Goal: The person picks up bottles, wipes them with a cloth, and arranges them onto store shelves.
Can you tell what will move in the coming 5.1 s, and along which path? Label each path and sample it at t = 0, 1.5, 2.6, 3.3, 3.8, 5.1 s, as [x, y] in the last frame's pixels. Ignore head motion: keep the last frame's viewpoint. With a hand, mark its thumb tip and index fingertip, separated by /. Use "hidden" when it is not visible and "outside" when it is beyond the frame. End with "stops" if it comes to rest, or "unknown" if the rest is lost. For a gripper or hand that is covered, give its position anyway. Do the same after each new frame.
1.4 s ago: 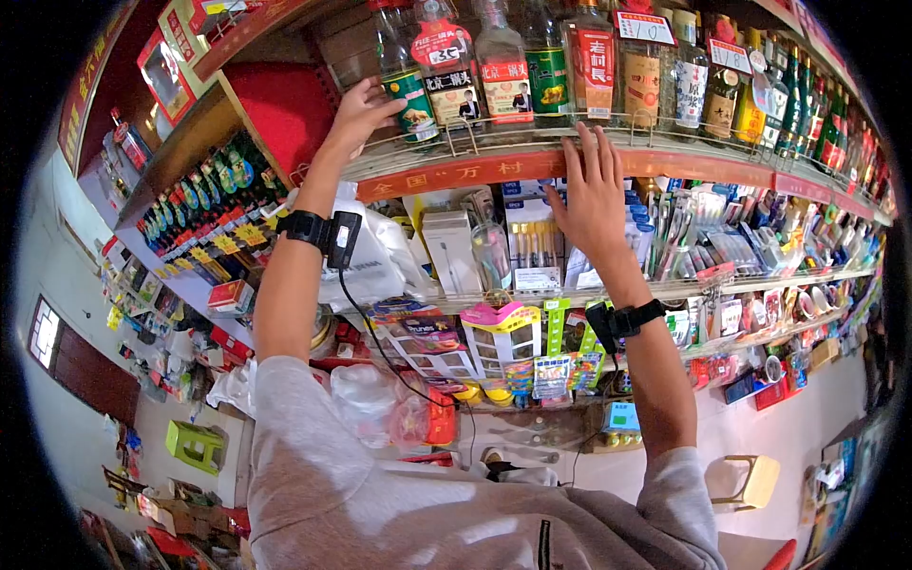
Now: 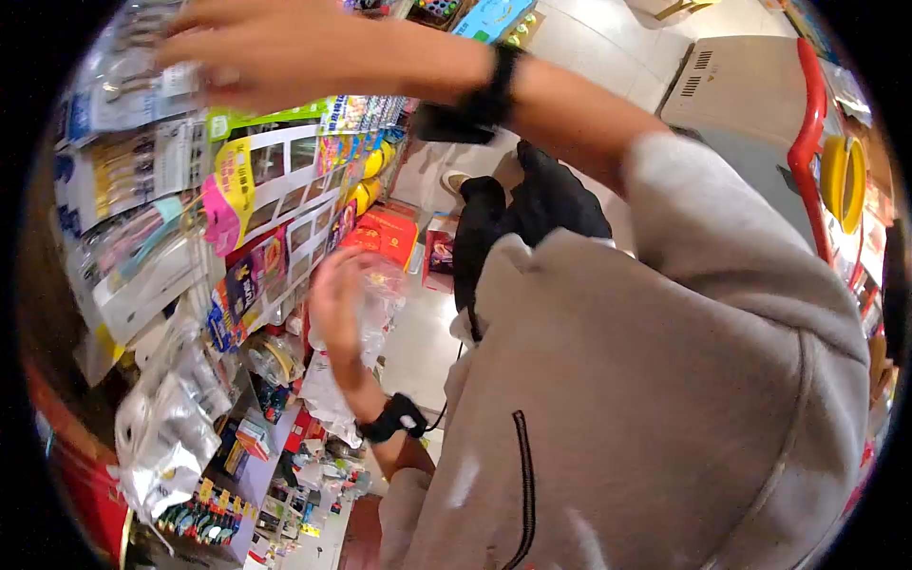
yellow-label liquor bottle with blue cap: hidden [491, 123] [235, 539] hidden hidden hidden
left hand: [360, 266]/[362, 249] [489, 152]/[471, 138] [245, 503]/[185, 534] unknown
right hand: [187, 100]/[149, 80] [490, 129]/[491, 113] [264, 503]/[164, 523] unknown

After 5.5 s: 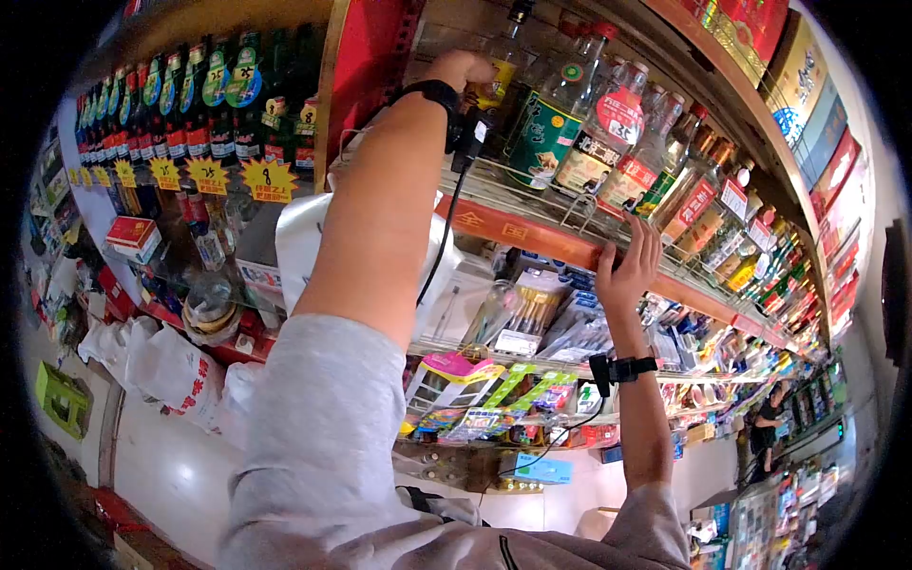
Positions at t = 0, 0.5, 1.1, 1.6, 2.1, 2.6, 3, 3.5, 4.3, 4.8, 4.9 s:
yellow-label liquor bottle with blue cap: [497, 66] [518, 72] [518, 72] [518, 72] [518, 72] [518, 72] [518, 72] [518, 72] hidden hidden hidden
yellow-label liquor bottle with blue cap: [486, 465] [486, 465] [486, 465] [486, 465] [467, 470] [513, 484] [562, 463] [516, 156] [482, 65] [487, 74] [486, 74]
left hand: [489, 89]/[480, 76] [482, 55]/[479, 42] [428, 472]/[429, 467] [444, 501]/[442, 502] [436, 505]/[435, 503] [479, 503]/[488, 486] [535, 481]/[540, 449] [631, 264]/[629, 199] [513, 98]/[491, 66] [508, 101]/[478, 79] [506, 100]/[477, 76]
right hand: [619, 240]/[636, 215] [622, 243]/[643, 219] [579, 448]/[585, 442] [460, 495]/[474, 487] [454, 478]/[462, 471] [484, 501]/[495, 494] [543, 483]/[559, 451] [677, 349]/[706, 316] [632, 270]/[660, 238] [625, 269]/[656, 235] [624, 268]/[653, 234]

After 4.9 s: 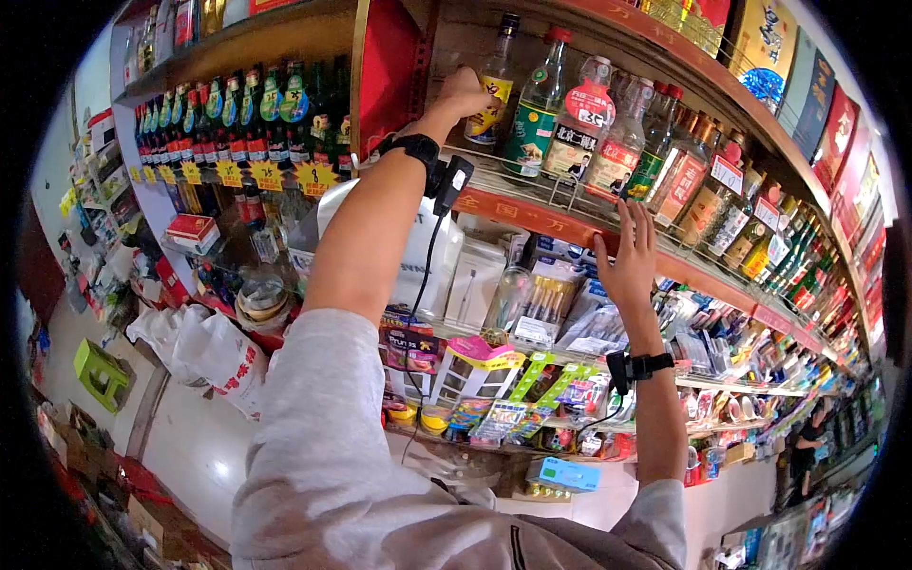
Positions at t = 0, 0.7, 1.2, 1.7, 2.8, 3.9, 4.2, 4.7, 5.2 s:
yellow-label liquor bottle with blue cap: [492, 88] [495, 92] hidden hidden hidden [584, 26] [584, 26] hidden hidden
yellow-label liquor bottle with blue cap: [489, 458] [489, 458] [489, 458] [489, 458] [537, 487] [463, 52] [479, 59] [485, 69] [488, 71]
left hand: [504, 106]/[482, 90] [505, 102]/[484, 90] [484, 417]/[485, 413] [443, 489]/[441, 491] [515, 494]/[527, 477] [513, 85]/[463, 46] [519, 96]/[482, 61] [514, 96]/[478, 65] [517, 99]/[487, 67]
right hand: [607, 236]/[627, 201] [608, 235]/[630, 200] [572, 453]/[580, 447] [482, 509]/[490, 507] [522, 492]/[533, 490] [621, 214]/[652, 170] [623, 220]/[651, 177] stops

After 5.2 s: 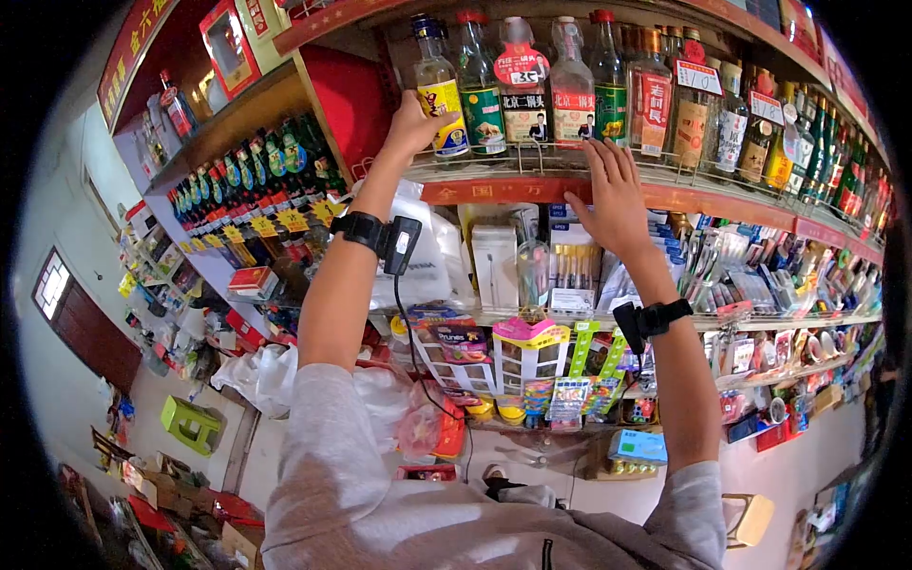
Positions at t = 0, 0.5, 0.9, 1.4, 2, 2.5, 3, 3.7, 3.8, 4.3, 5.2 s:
clear liquor bottle with dark green neck and beige cap: [541, 457] [541, 457] [541, 457] [541, 457] [543, 465] [553, 446] [434, 323] [301, 88] [315, 89] [358, 93] [392, 92]
left hand: [463, 114]/[433, 95] [510, 325]/[503, 341] [503, 483]/[507, 481] [524, 485]/[525, 482] [532, 472]/[533, 458] [559, 454]/[561, 435] [484, 330]/[460, 277] [334, 113]/[313, 80] [346, 113]/[330, 75] [386, 111]/[376, 92] [425, 96]/[422, 89]
right hand: [581, 191]/[596, 140] [634, 371]/[637, 376] [569, 508]/[581, 500] [544, 473]/[556, 462] [544, 466]/[554, 458] [562, 447]/[578, 428] [552, 318]/[557, 261] [500, 178]/[500, 132] stops

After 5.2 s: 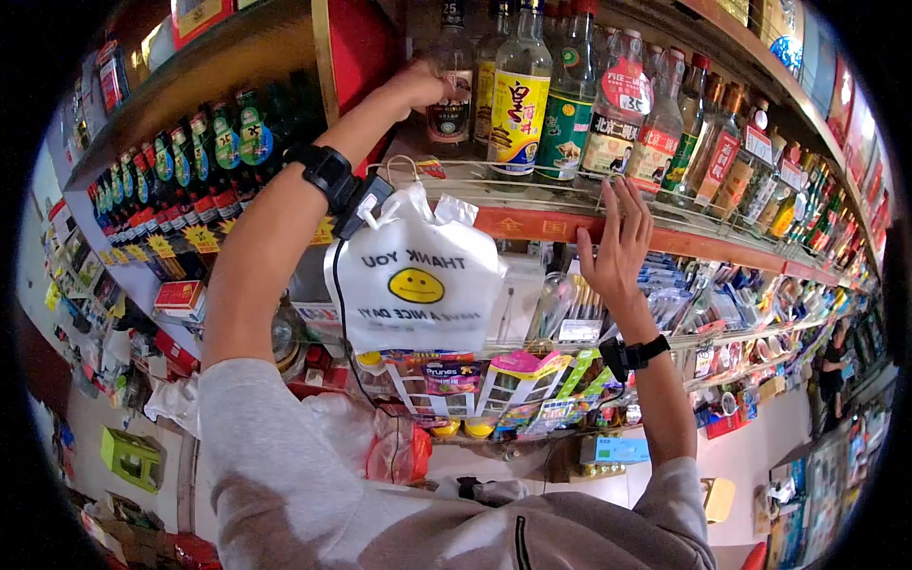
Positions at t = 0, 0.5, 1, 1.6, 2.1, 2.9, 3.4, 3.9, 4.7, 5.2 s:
clear liquor bottle with dark green neck and beige cap: [450, 83] [475, 114] [475, 114] [475, 114] [475, 114] [475, 114] [475, 114] [475, 114] hidden hidden
clear liquor bottle with dark green neck and beige cap: [521, 449] [521, 449] [521, 449] [521, 449] [521, 450] [546, 466] [567, 418] [406, 238] [449, 104] [452, 108]
left hand: [477, 97]/[462, 85] [475, 81]/[466, 58] [318, 396]/[322, 383] [527, 467]/[520, 458] [520, 460]/[512, 444] [541, 480]/[543, 465] [575, 434]/[568, 416] [508, 307]/[482, 223] [480, 148]/[461, 99] [481, 134]/[459, 123]
right hand: [590, 225]/[614, 182] [586, 226]/[611, 185] [641, 353]/[653, 332] [548, 500]/[547, 501] [531, 476]/[531, 474] [539, 482]/[553, 468] [572, 436]/[587, 409] [598, 330]/[635, 279] [585, 262]/[617, 219] [573, 259]/[604, 217]

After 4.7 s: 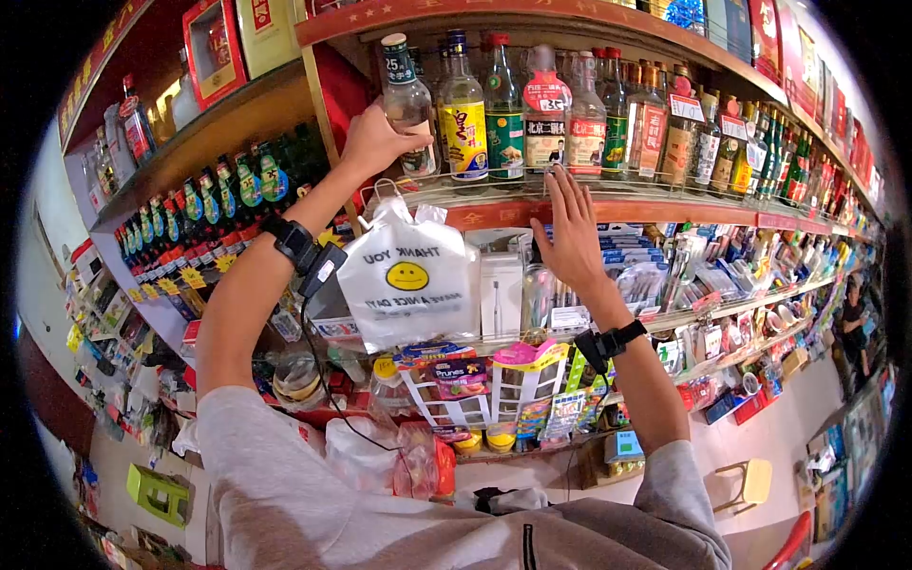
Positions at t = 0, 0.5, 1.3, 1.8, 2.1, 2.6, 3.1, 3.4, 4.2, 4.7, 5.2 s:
left hand: [435, 141]/[417, 108] [440, 135]/[424, 132] [319, 261]/[315, 234] [514, 504]/[510, 499] [552, 529]/[544, 528] outside outside outside outside outside outside
right hand: [544, 219]/[559, 174] [535, 221]/[551, 177] [536, 386]/[534, 369] [566, 478]/[564, 472] [574, 477]/[571, 473] [585, 504]/[583, 502] [622, 531]/[621, 528] [667, 506]/[668, 503] [620, 534]/[617, 535] [649, 560]/[648, 560] outside

